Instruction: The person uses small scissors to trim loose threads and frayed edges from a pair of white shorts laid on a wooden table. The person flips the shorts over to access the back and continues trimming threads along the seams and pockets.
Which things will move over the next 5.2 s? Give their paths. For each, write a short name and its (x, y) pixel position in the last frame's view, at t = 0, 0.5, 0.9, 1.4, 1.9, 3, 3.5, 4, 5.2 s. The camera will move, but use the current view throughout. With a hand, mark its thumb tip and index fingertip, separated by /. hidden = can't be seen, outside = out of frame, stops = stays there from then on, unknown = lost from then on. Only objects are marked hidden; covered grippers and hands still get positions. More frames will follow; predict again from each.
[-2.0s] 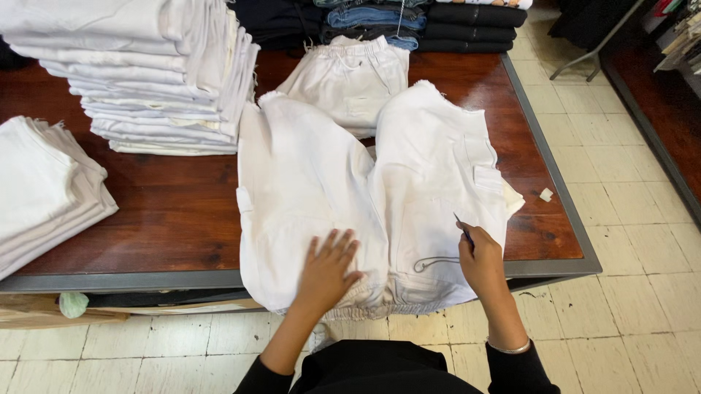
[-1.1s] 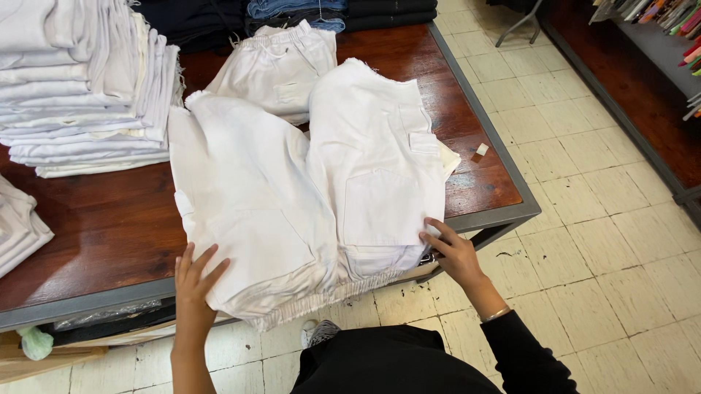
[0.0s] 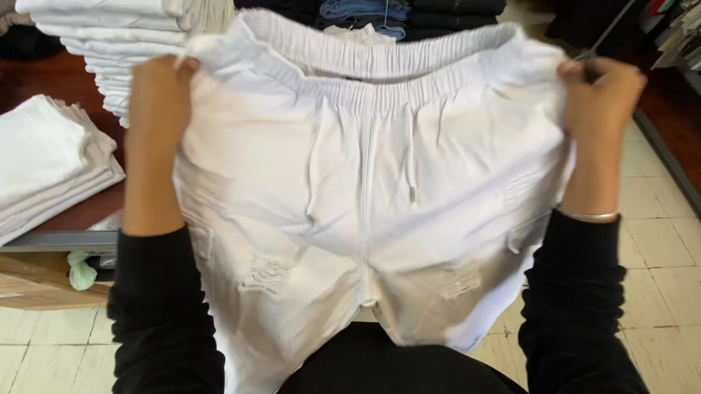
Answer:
white cargo shorts: (367, 197) (361, 203) (358, 201) (374, 201) (376, 211) (374, 214) (379, 211) (381, 214) (376, 207)
small dark scissors: (589, 70) (481, 139) (422, 177) (371, 280) (329, 313) (312, 343) (273, 362) (259, 349) (262, 361)
left hand: (192, 59)/(190, 83) (277, 157)/(274, 150) (251, 204)/(243, 188) (240, 280)/(228, 263) (236, 315)/(232, 293) (245, 329)/(244, 326) (245, 336)/(248, 335) (244, 338)/(247, 338) (250, 292)/(245, 280)
right hand: (566, 62)/(564, 66) (456, 149)/(457, 142) (426, 183)/(423, 168) (362, 287)/(356, 283) (315, 322)/(315, 316) (296, 349)/(295, 341) (267, 344)/(261, 360) (258, 345)/(255, 359) (255, 362)/(263, 371)

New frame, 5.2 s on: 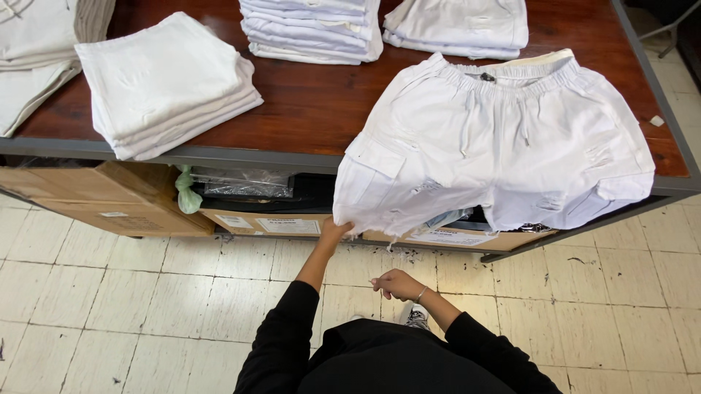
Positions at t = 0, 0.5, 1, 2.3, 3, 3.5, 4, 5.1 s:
small dark scissors: (376, 281) (418, 263) (452, 262) (470, 268) (476, 272) (478, 252) (471, 228) (437, 309)
left hand: (357, 221)/(348, 212) (343, 244)/(346, 240) (337, 242)/(339, 242) (324, 220)/(333, 201) (324, 232)/(334, 211) (299, 222)/(304, 211) (439, 259)/(438, 245) (431, 314)/(440, 314)
right hand: (371, 281)/(374, 290) (398, 268)/(413, 269) (433, 255)/(438, 255) (456, 261)/(452, 252) (454, 268)/(450, 262) (455, 252)/(453, 246) (451, 235)/(446, 230) (430, 309)/(449, 317)

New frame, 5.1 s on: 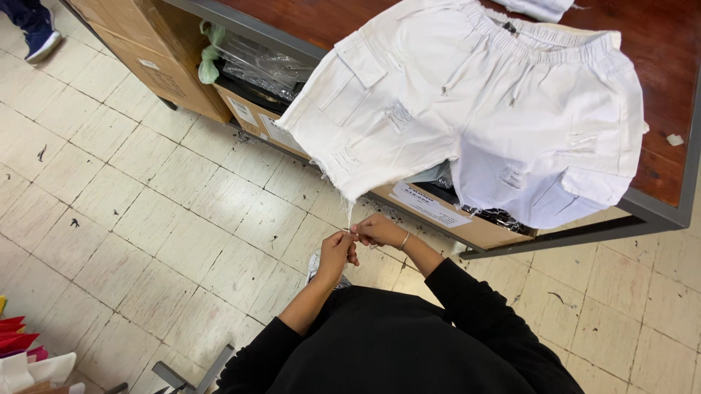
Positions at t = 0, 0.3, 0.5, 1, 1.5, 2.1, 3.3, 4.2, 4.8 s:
white cargo shorts: (469, 107) (473, 104) (478, 105) (478, 105) (468, 111) (500, 111) (527, 137) (509, 138) (489, 140)
small dark scissors: (355, 231) (355, 236) (355, 236) (395, 249) (459, 286) (556, 291) (634, 266) (635, 276) (503, 311)
left hand: (351, 236)/(359, 240) (350, 238)/(359, 243) (352, 240)/(360, 246) (341, 216)/(321, 197) (472, 202)/(454, 185) (470, 275)/(475, 249) (445, 263)/(442, 271) (485, 297)/(484, 300) (475, 301)/(474, 304)
right hand: (348, 227)/(363, 243) (347, 233)/(360, 246) (351, 234)/(360, 246) (387, 254)/(391, 262) (446, 282)/(442, 282) (541, 275)/(536, 280) (610, 257)/(612, 263) (607, 269)/(612, 273) (507, 306)/(509, 326)

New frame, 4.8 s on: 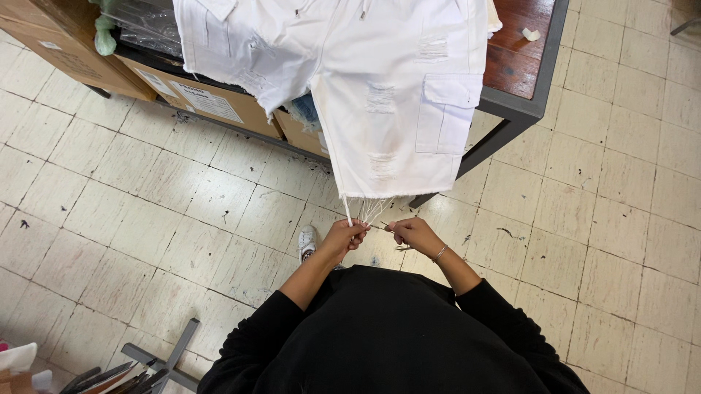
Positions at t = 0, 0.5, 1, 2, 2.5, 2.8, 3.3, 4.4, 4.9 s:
white cargo shorts: (329, 53) (328, 59) (327, 59) (335, 46) (334, 34) (336, 32) (344, 41) (338, 60) (340, 52)
small dark scissors: (387, 228) (378, 223) (372, 222) (384, 216) (413, 240) (407, 228) (375, 224) (363, 221) (362, 221)
left hand: (367, 225)/(367, 228) (366, 226)/(367, 229) (363, 228)/(363, 230) (353, 198)/(352, 185) (380, 123)/(371, 116) (383, 168)/(380, 154) (354, 213)/(361, 216) (353, 222)/(359, 227) (352, 226)/(358, 230)
right hand: (389, 222)/(394, 240) (378, 217)/(379, 229) (371, 216)/(372, 226) (378, 210)/(379, 221) (408, 227)/(402, 244) (399, 216)/(395, 231) (375, 218)/(377, 230) (361, 220)/(367, 228) (363, 220)/(368, 228)

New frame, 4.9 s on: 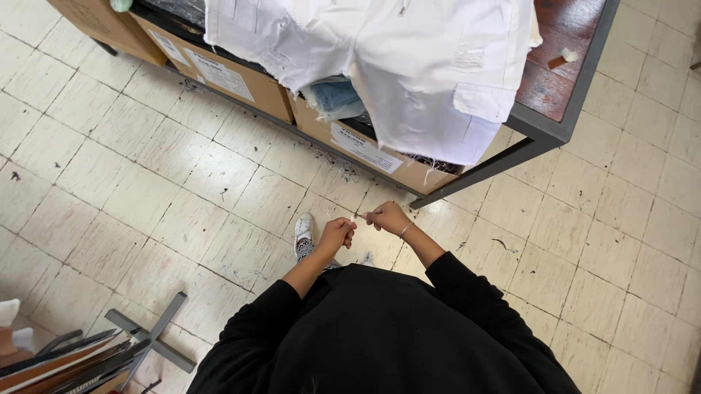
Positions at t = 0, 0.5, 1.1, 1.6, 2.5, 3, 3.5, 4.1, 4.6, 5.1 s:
white cargo shorts: (367, 49) (367, 49) (360, 19) (370, 20) (368, 14) (367, 10) (367, 10) (360, 9) (364, 7) (358, 7)
small dark scissors: (363, 217) (409, 246) (428, 256) (435, 211) (438, 213) (416, 232) (440, 227) (488, 150) (483, 88) (481, 83)
left hand: (352, 221)/(357, 225) (401, 170)/(396, 167) (430, 172)/(424, 178) (419, 215)/(417, 219) (400, 196)/(399, 213) (418, 192)/(420, 207) (411, 201)/(412, 208) (445, 99)/(438, 96) (439, 99)/(434, 103) (449, 93)/(446, 99)
right hand: (364, 216)/(367, 224) (400, 251)/(406, 260) (420, 259)/(421, 266) (418, 211)/(420, 207) (427, 211)/(419, 206) (407, 229)/(400, 224) (430, 223)/(425, 217) (482, 142)/(478, 132) (484, 91)/(483, 83) (481, 88)/(477, 81)

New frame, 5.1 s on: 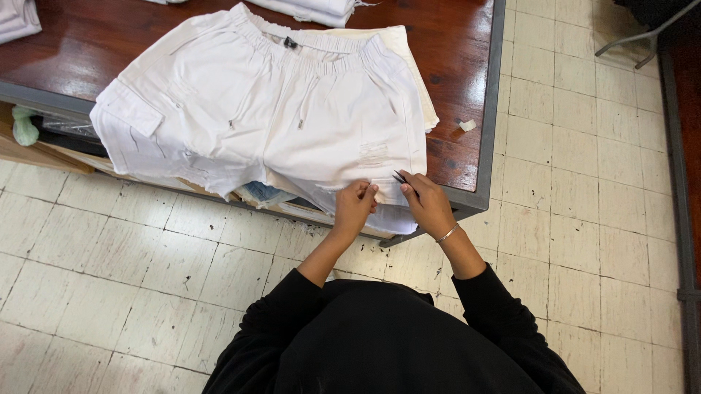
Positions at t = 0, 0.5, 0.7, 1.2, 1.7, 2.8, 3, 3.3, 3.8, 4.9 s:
small dark scissors: (401, 177) (379, 187) (373, 187) (375, 183) (383, 184) (377, 200) (400, 194) (408, 155) (441, 185) (435, 171)
left hand: (376, 187)/(374, 192) (366, 189)/(368, 191) (366, 189)/(369, 192) (360, 192)/(363, 194) (368, 190)/(374, 195) (355, 213)/(358, 215) (341, 219)/(342, 209) (372, 189)/(372, 192) (369, 188)/(377, 189) (401, 134)/(398, 142)
right hand: (402, 184)/(398, 173) (389, 194)/(386, 180) (388, 193)/(383, 184) (390, 185)/(393, 183) (389, 188)/(394, 181) (390, 205)/(395, 203) (409, 194)/(408, 185) (410, 161)/(411, 153) (439, 190)/(435, 191) (421, 179)/(424, 168)

